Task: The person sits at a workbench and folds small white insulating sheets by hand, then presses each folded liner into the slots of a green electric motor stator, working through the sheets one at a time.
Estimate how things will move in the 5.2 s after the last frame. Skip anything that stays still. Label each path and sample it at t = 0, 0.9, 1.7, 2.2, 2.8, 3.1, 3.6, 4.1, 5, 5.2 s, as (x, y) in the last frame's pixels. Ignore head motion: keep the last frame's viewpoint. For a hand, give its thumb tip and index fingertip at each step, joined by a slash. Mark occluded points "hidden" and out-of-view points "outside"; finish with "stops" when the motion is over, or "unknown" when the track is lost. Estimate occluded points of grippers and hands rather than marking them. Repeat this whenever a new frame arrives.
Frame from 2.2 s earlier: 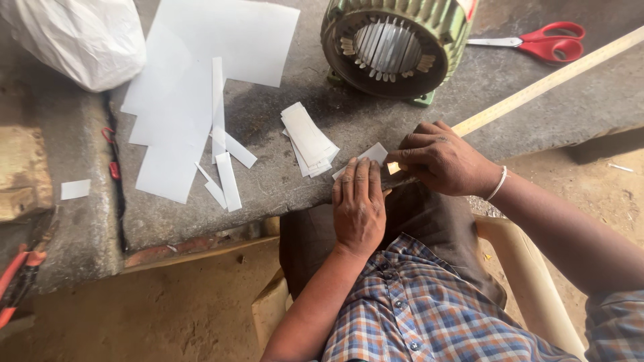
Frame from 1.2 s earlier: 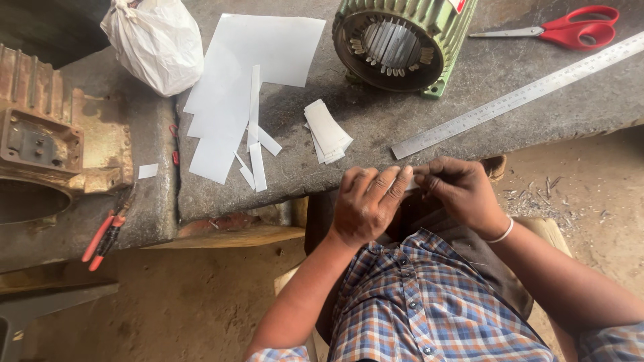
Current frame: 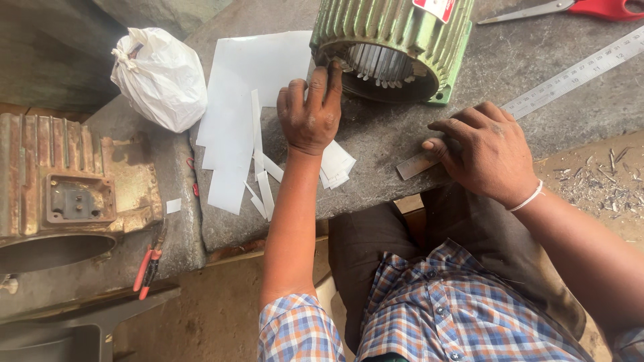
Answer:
left hand: (328, 80)/(335, 61) (334, 82)/(338, 60) (346, 83)/(342, 66) (345, 81)/(340, 72) (343, 80)/(343, 69) (341, 77)/(346, 64) (324, 64)/(304, 37) (323, 61)/(307, 33) unknown

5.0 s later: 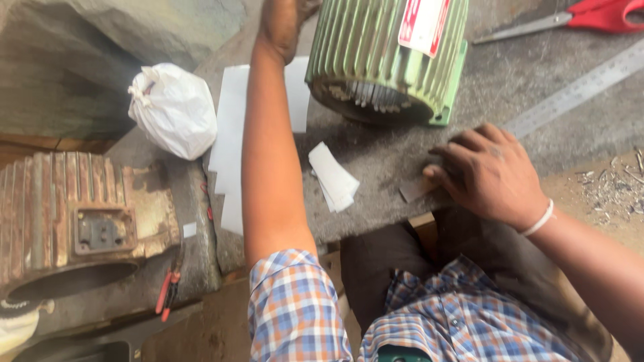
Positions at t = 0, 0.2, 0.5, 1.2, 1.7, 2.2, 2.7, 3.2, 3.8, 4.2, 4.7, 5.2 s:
small white insulating liner: (332, 173) (332, 173) (332, 173) (332, 173) (332, 173) (332, 173) (308, 218) (392, 295) (429, 305) stops
right hand: (430, 174)/(439, 155) (431, 174)/(433, 153) (431, 174)/(433, 152) (430, 176)/(434, 154) (431, 176)/(434, 155) (432, 174)/(436, 152) (434, 166)/(444, 145) (419, 277)/(410, 255) (435, 276)/(430, 271) (435, 278)/(427, 264) (436, 269)/(432, 257) (434, 267)/(434, 261)

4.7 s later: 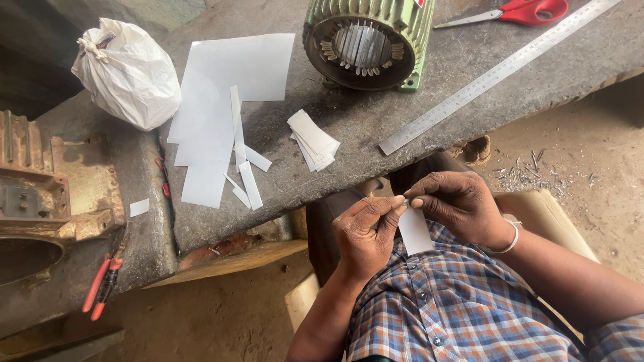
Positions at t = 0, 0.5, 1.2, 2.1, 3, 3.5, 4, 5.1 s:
small white insulating liner: (414, 227) (417, 223) (402, 226) (406, 228) (380, 182) (395, 230) (414, 230) (411, 224)
left hand: (403, 205)/(399, 197) (408, 208)/(403, 199) (397, 207)/(401, 205) (393, 210)/(396, 211) (348, 195)/(348, 186) (361, 208)/(358, 199) (388, 209)/(385, 198) (403, 209)/(398, 202)
right hand: (415, 205)/(410, 197) (415, 200)/(414, 197) (413, 202)/(406, 208) (408, 217)/(402, 215) (424, 181)/(420, 156) (410, 211)/(403, 191) (415, 215)/(412, 208) (411, 203)/(411, 198)

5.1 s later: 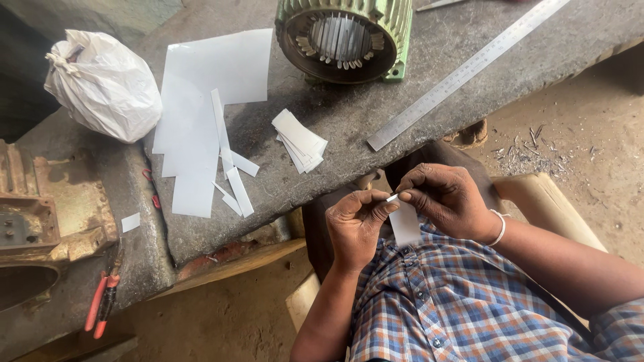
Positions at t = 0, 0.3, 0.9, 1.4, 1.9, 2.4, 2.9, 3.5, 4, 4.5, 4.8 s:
long steel ruler: (479, 62) (479, 62) (479, 62) (479, 62) (479, 62) (515, 34) (512, 32) (503, 30) (504, 39) (551, 19) (529, 34)
small white insulating liner: (404, 220) (396, 212) (396, 221) (393, 221) (401, 213) (348, 160) (352, 150) (357, 150) (355, 149) (378, 140) (358, 149)
left hand: (396, 204)/(390, 197) (390, 205)/(389, 200) (388, 206)/(391, 205) (391, 203)/(390, 204) (398, 208)/(394, 209) (374, 163)/(367, 159) (382, 170)/(382, 141) (381, 170)/(383, 142) (375, 164)/(361, 144) (397, 166)/(398, 152) (370, 170)/(372, 156)
right hand: (403, 197)/(403, 192) (402, 198)/(397, 195) (402, 196)/(395, 199) (407, 209)/(402, 210) (414, 209)/(408, 212) (393, 143)/(388, 123) (385, 138)/(369, 125) (373, 126)/(361, 113) (388, 140)/(372, 126) (401, 134)/(390, 121) (398, 131)/(386, 120)

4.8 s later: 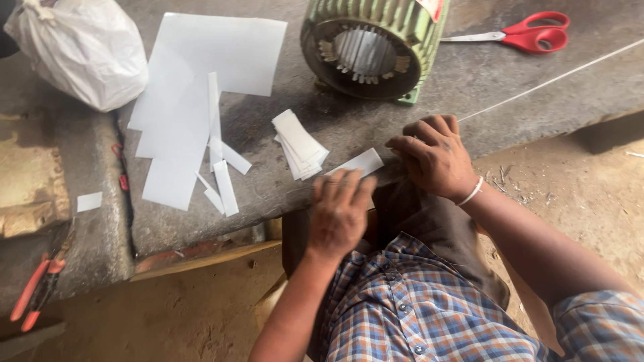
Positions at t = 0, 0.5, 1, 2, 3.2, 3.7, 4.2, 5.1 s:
green electric motor stator: (370, 44) (370, 44) (370, 44) (370, 44) (358, 73) (359, 85) outside (354, 24)
long steel ruler: (533, 89) (512, 85) (513, 77) (517, 94) stops
small white insulating liner: (356, 166) (355, 164) (357, 163) (396, 223) hidden hidden hidden hidden
left hand: (365, 189)/(369, 175) (380, 192)/(386, 162) (377, 190)/(386, 160) (392, 214)/(387, 212) (272, 41)/(296, 50) (311, 117)/(304, 97) outside (303, 7)/outside
right hand: (399, 155)/(391, 143) (392, 163)/(377, 147) (377, 145)/(368, 134) (399, 219)/(387, 205) (398, 115)/(423, 77) (368, 133)/(398, 94) outside (429, 91)/(430, 60)

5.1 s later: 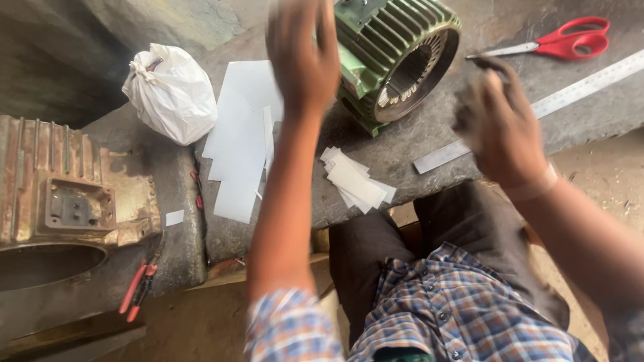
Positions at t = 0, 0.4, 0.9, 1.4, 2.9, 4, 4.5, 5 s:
small white insulating liner: hidden (510, 178) (420, 229) (405, 241) (443, 89) (429, 96) (419, 89) hidden
left hand: (342, 53)/(337, 35) (388, 199)/(391, 171) (415, 223)/(411, 217) (394, 242)/(391, 234) (375, 227)/(378, 215) (378, 224)/(379, 209) (377, 222)/(378, 212) (369, 222)/(373, 212)
right hand: (460, 108)/(459, 80) (521, 166)/(500, 153) (424, 220)/(418, 221) (406, 242)/(404, 237) (424, 86)/(430, 84) (419, 94)/(427, 91) (421, 91)/(423, 85) (418, 87)/(425, 73)

